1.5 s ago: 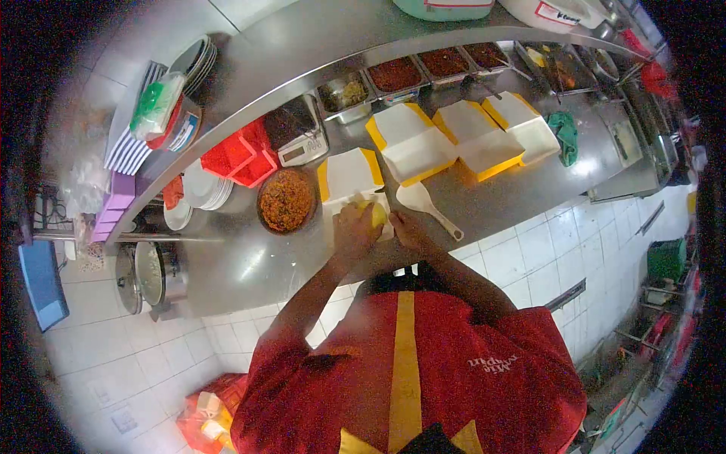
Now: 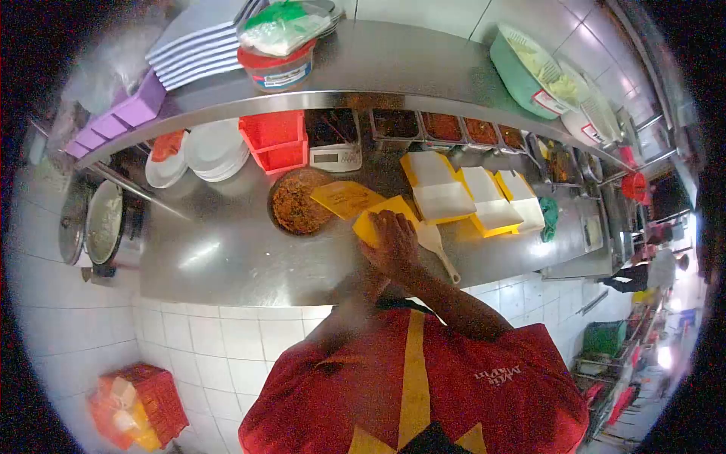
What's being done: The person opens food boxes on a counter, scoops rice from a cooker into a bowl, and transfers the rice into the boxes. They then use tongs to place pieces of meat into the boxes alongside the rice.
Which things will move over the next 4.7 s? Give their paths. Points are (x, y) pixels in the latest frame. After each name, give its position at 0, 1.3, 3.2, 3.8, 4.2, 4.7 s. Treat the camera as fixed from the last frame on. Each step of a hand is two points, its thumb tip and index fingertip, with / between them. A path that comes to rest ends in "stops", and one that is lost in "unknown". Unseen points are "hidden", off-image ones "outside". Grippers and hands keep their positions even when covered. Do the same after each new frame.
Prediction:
small yellow bowl: hidden (252, 298) outside outside outside outside
yellow and white food box: (365, 212) (344, 235) (100, 422) stops
left hand: (376, 224)/(384, 212) (229, 304)/(246, 277) outside outside outside outside
right hand: (364, 237)/(374, 212) (400, 230)/(386, 230) (105, 428)/(106, 421) outside outside outside

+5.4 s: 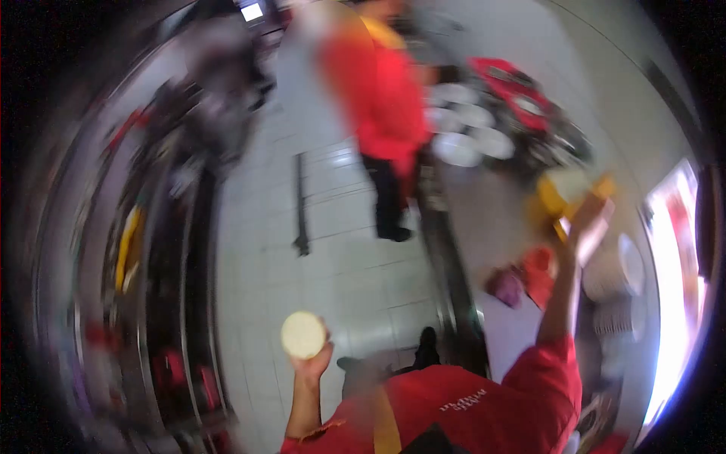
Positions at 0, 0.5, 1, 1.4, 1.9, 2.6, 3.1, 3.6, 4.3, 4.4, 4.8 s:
small yellow bowl: (303, 335) (205, 385) (155, 380) (128, 353) (118, 309) (124, 302) stops
yellow and white food box: (584, 209) (174, 280) (110, 315) (107, 303) (100, 299) (119, 303) (122, 304) (123, 305) (133, 308) (130, 308) (124, 305)
left hand: (287, 329)/(303, 316) (195, 382)/(197, 370) (151, 384)/(149, 373) (125, 358)/(123, 347) (115, 312)/(117, 305) (122, 298)/(123, 301) (125, 290)/(122, 296) stops
right hand: (588, 199)/(594, 196) (207, 243)/(202, 229) (110, 294)/(108, 290) (101, 299)/(100, 297) (104, 297)/(101, 293) (130, 291)/(133, 289) (133, 292)/(136, 292) (130, 292)/(134, 291) (141, 296)/(144, 292) (139, 295)/(142, 290) (132, 294)/(135, 290)

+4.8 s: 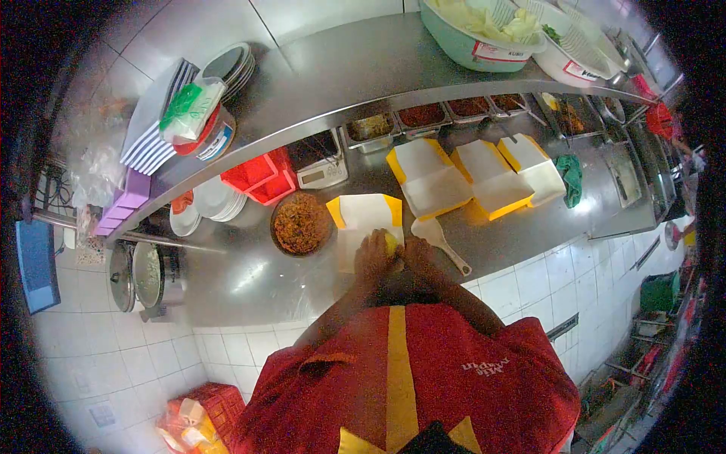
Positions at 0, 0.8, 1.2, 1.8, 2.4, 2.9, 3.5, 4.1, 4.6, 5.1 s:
small yellow bowl: (386, 243) (360, 242) (301, 296) (242, 402) (219, 431) (198, 417) (163, 394) (153, 381) (129, 305) (137, 283)
white rice paddle: (438, 241) (436, 239) (449, 245) (241, 339) (140, 269) hidden hidden hidden (137, 274) (129, 270)
left hand: (396, 248)/(382, 232) (359, 241)/(347, 225) (279, 297)/(295, 281) (230, 412)/(232, 393) (218, 441)/(215, 429) (194, 425)/(198, 417) (160, 403)/(161, 392) (150, 388)/(151, 378) (121, 303)/(129, 298) (131, 286)/(136, 275)
right hand: (398, 247)/(408, 245) (418, 245)/(428, 236) (453, 266)/(456, 253) (253, 342)/(251, 338) (143, 265)/(142, 262) (178, 268)/(181, 270) (180, 261)/(183, 259) (181, 274)/(183, 268) (133, 273)/(137, 270) (128, 273)/(128, 266)

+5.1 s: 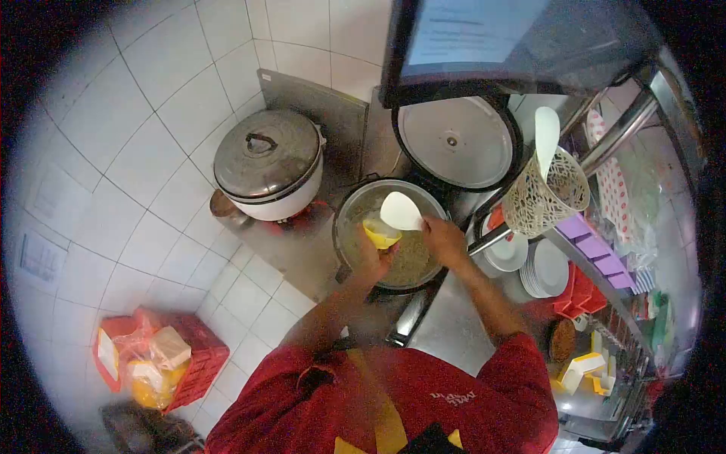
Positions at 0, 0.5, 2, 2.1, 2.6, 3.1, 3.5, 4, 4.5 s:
small yellow bowl: (381, 233) (367, 221) (379, 237) (382, 231) (383, 231) (380, 229) (388, 226) (380, 233) (381, 230)
white rice paddle: (407, 216) (427, 225) (396, 226) (413, 213) (392, 234) (389, 226) (390, 233) (385, 227) (418, 215)
left hand: (358, 221)/(385, 221) (343, 208)/(375, 208) (359, 223)/(381, 222) (360, 220)/(383, 217) (366, 219)/(387, 217) (367, 216)/(388, 214) (374, 226)/(390, 218) (364, 222)/(383, 220) (363, 214)/(387, 218)
right hand: (423, 227)/(426, 218) (410, 233)/(413, 231) (417, 241)/(415, 229) (430, 229)/(428, 224) (409, 236)/(414, 241) (404, 232)/(411, 238) (408, 237)/(413, 241) (404, 225)/(411, 230) (428, 226)/(433, 236)

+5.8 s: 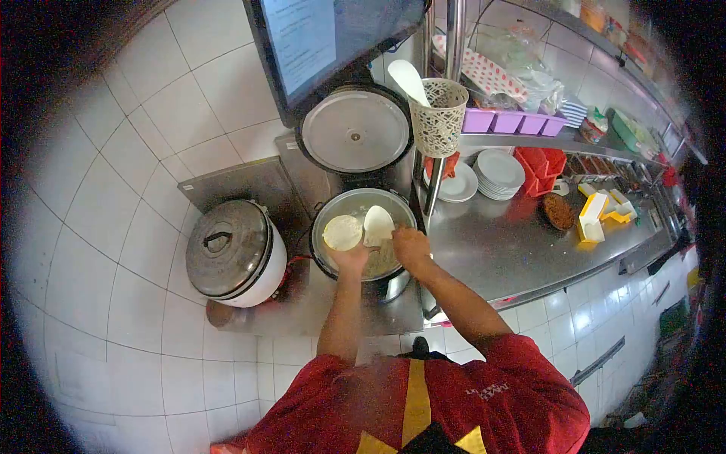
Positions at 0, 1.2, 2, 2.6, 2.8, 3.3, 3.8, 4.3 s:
small yellow bowl: (343, 234) (562, 276) (608, 202) (598, 210) (599, 213) (603, 212) (607, 210) (601, 212)
white rice paddle: (381, 226) (585, 271) (639, 247) (642, 253) (647, 255) (621, 236) (609, 218) (607, 219)
left hand: (323, 231)/(346, 214) (559, 260)/(569, 261) (602, 194)/(607, 193) (599, 206)/(595, 204) (602, 212)/(597, 205) (606, 214)/(599, 206) (610, 216)/(604, 203) (604, 217)/(599, 205)
right hand: (390, 234)/(400, 236) (593, 281)/(587, 285) (638, 248)/(634, 254) (639, 256)/(637, 257) (645, 257)/(642, 259) (625, 238)/(622, 237) (609, 217)/(606, 214) (607, 221)/(606, 216)

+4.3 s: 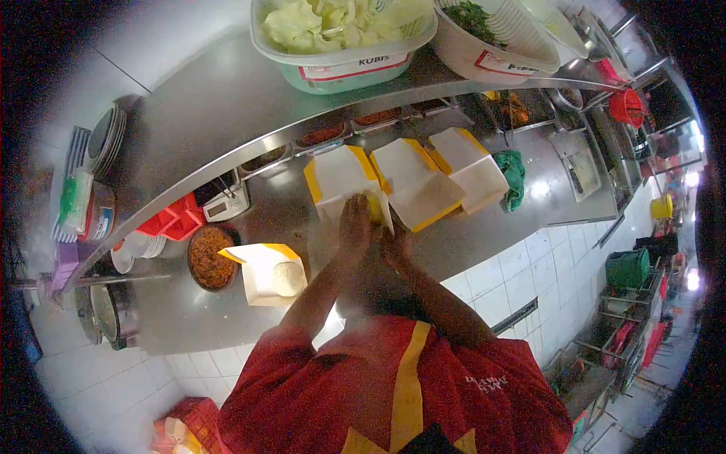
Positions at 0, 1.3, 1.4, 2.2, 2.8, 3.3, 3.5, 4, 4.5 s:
small yellow bowl: (369, 208) (225, 390) (220, 413) (136, 395) (132, 395) (125, 395) (117, 382) (93, 323) (96, 312)
white rice paddle: (388, 219) (295, 347) (254, 370) (100, 289) (122, 272) (108, 289) (103, 296) (90, 315) (93, 311)
left hand: (377, 217)/(362, 195) (216, 394)/(217, 377) (207, 422)/(209, 405) (133, 402)/(134, 391) (129, 402)/(130, 390) (123, 402)/(123, 390) (114, 389)/(116, 378) (85, 322)/(91, 315) (92, 313)/(92, 305)
right hand: (386, 225)/(390, 211) (306, 350)/(303, 335) (266, 377)/(261, 364) (101, 292)/(100, 289) (122, 276)/(119, 273) (124, 315)/(127, 311) (122, 316)/(124, 309) (89, 315)/(90, 309) (90, 309)/(94, 303)

